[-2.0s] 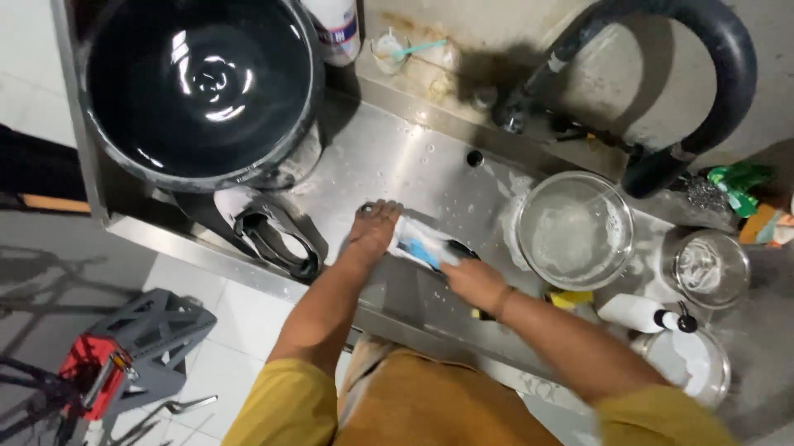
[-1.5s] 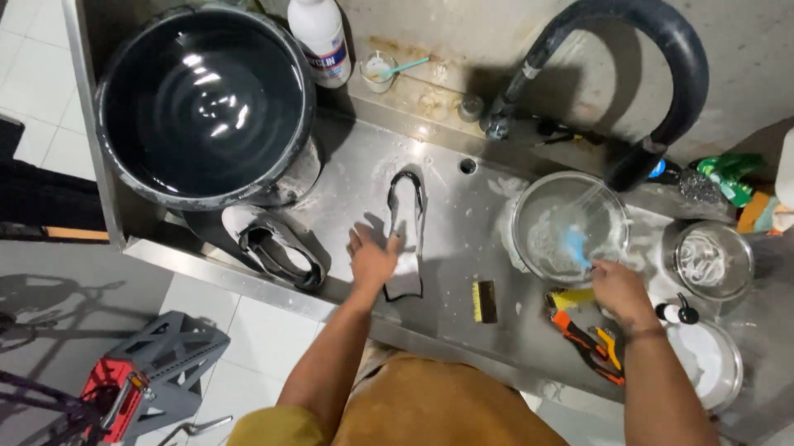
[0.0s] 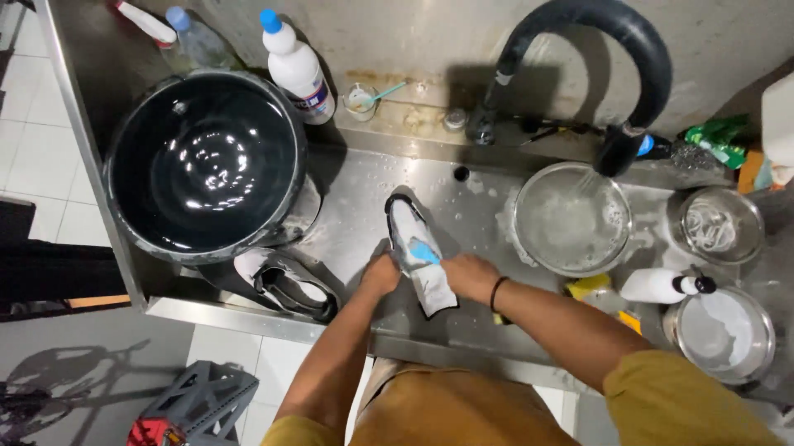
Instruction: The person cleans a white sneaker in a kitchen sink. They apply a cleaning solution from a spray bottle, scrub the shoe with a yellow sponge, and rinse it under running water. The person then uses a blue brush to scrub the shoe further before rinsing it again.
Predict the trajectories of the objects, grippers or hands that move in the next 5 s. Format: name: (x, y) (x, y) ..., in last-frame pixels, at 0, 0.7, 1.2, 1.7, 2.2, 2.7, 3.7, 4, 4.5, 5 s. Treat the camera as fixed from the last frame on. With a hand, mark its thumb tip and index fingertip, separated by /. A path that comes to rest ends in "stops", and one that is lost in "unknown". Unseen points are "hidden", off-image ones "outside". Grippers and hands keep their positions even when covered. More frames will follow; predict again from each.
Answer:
white sneaker with black lining: (416, 250) (415, 254) (405, 253) (399, 255) (399, 252) (397, 250) (394, 244) (393, 241) (381, 247) (392, 244)
blue scrub brush: (429, 255) (572, 235) (422, 270) (420, 266) (418, 261) (426, 260) (429, 262) (428, 256) (408, 241) (411, 274)
left hand: (398, 264)/(396, 265) (397, 252)/(389, 237) (408, 268)/(405, 246) (403, 271)/(400, 250) (395, 268)/(393, 251) (391, 273)/(391, 243) (396, 261)/(391, 217) (395, 256)/(386, 218) (362, 270)/(372, 232) (378, 276)/(387, 239)
right hand: (446, 274)/(444, 272) (588, 254)/(584, 247) (439, 268)/(436, 263) (433, 265)/(436, 270) (437, 262)/(434, 268) (437, 268)/(436, 270) (437, 289)/(444, 304) (442, 282)/(444, 291) (421, 275)/(414, 264) (430, 294)/(427, 287)

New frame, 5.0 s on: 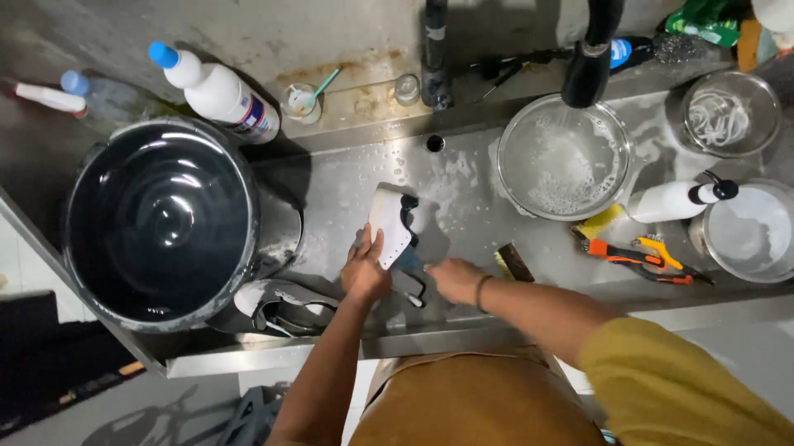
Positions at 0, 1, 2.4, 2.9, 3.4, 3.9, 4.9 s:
white sneaker with black lining: (387, 235) (395, 234) (411, 221) (407, 224) (395, 210) (397, 234) (395, 252)
blue scrub brush: (414, 261) (423, 215) (427, 232) (423, 242) (493, 206) (444, 266) (417, 238)
left hand: (383, 272)/(381, 232) (388, 269)/(385, 229) (423, 195)/(415, 179) (420, 189)/(413, 173) (390, 171)/(381, 147) (396, 192)/(379, 174) (387, 208)/(378, 207)
right hand: (439, 276)/(435, 270) (445, 233)/(437, 224) (446, 259)/(434, 248) (449, 257)/(443, 249) (527, 214)/(513, 209) (477, 280)/(469, 282) (453, 271)/(455, 272)

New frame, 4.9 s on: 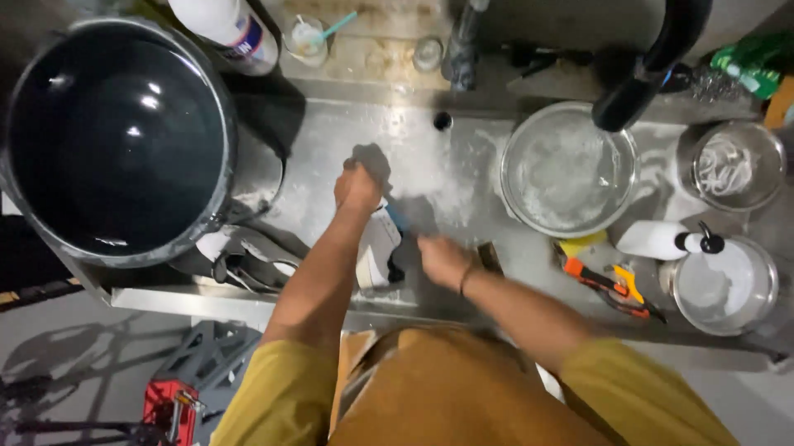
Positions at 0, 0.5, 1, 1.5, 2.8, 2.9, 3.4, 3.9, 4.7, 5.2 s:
white sneaker with black lining: (376, 232) (377, 222) (369, 215) (372, 213) (375, 205) (373, 208) (376, 211) (374, 208) stops
blue scrub brush: (401, 221) (578, 199) hidden hidden hidden (402, 250) hidden hidden (387, 237) (408, 202)
left hand: (377, 184)/(367, 180) (387, 240)/(392, 212) (383, 242)/(378, 217) (379, 238)/(375, 213) (384, 238)/(381, 210) (382, 238)/(380, 210) (381, 236)/(379, 207) (377, 239)/(381, 211) (373, 229)/(379, 203) (379, 227)/(374, 195)
right hand: (430, 261)/(432, 263) (585, 227)/(580, 206) (393, 236)/(390, 236) (396, 237)/(392, 235) (414, 239)/(408, 230) (416, 259)/(407, 250) (399, 236)/(405, 244) (422, 241)/(405, 227) (406, 257)/(399, 244) (429, 233)/(419, 221)

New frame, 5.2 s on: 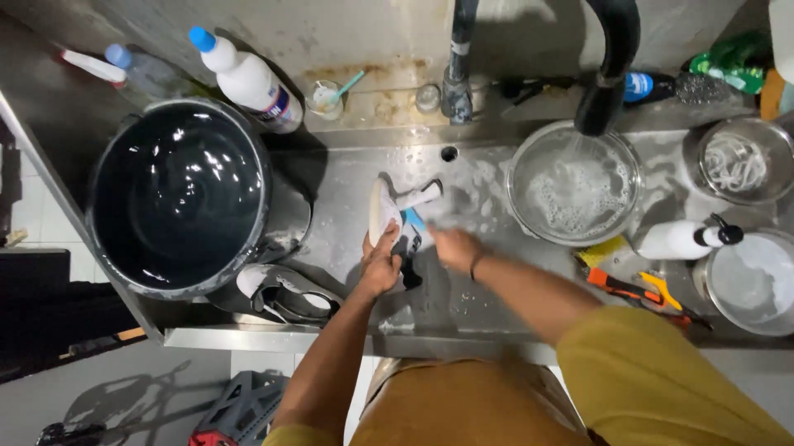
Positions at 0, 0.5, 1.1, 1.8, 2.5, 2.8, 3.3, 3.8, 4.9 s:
white sneaker with black lining: (391, 228) (396, 231) (398, 227) (425, 218) (434, 210) (437, 205) (434, 210) (435, 206) (439, 205)
blue scrub brush: (418, 222) (417, 245) (552, 271) (555, 277) stops
left hand: (395, 250)/(388, 221) (398, 253)/(394, 223) (411, 248)/(368, 233) (405, 208)/(397, 193) (444, 215)/(444, 197) (456, 226)/(447, 190) (429, 214)/(428, 197) (421, 216)/(397, 196) (416, 222)/(388, 198)
right hand: (442, 250)/(431, 241) (441, 270)/(422, 257) (580, 297)/(575, 290) (491, 177)/(483, 179) (551, 160)/(541, 166) (563, 169)/(562, 163) (569, 162)/(566, 161) (554, 164)/(553, 163) (514, 174)/(504, 173)

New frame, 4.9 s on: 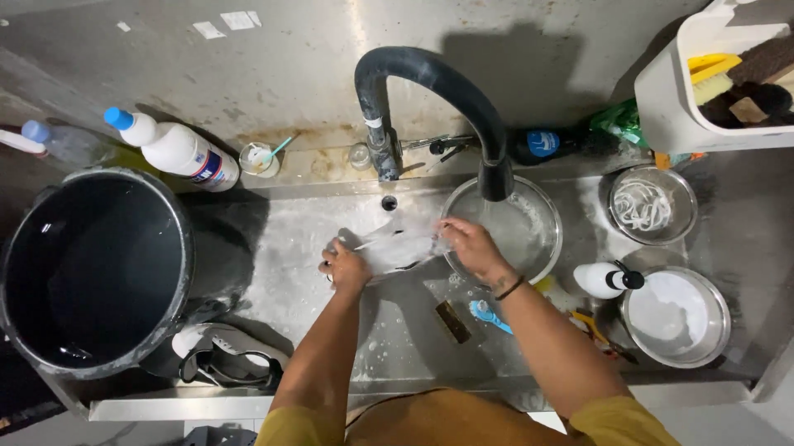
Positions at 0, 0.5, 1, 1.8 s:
white sneaker with black lining: (387, 250) (375, 269) (362, 294) (385, 262)
left hand: (365, 268)/(337, 245) (338, 271)/(333, 265) (320, 290)/(332, 290) (325, 248)/(359, 242)
right hand: (447, 224)/(440, 222) (414, 272)/(402, 258) (397, 262)/(395, 258) (437, 252)/(432, 260)

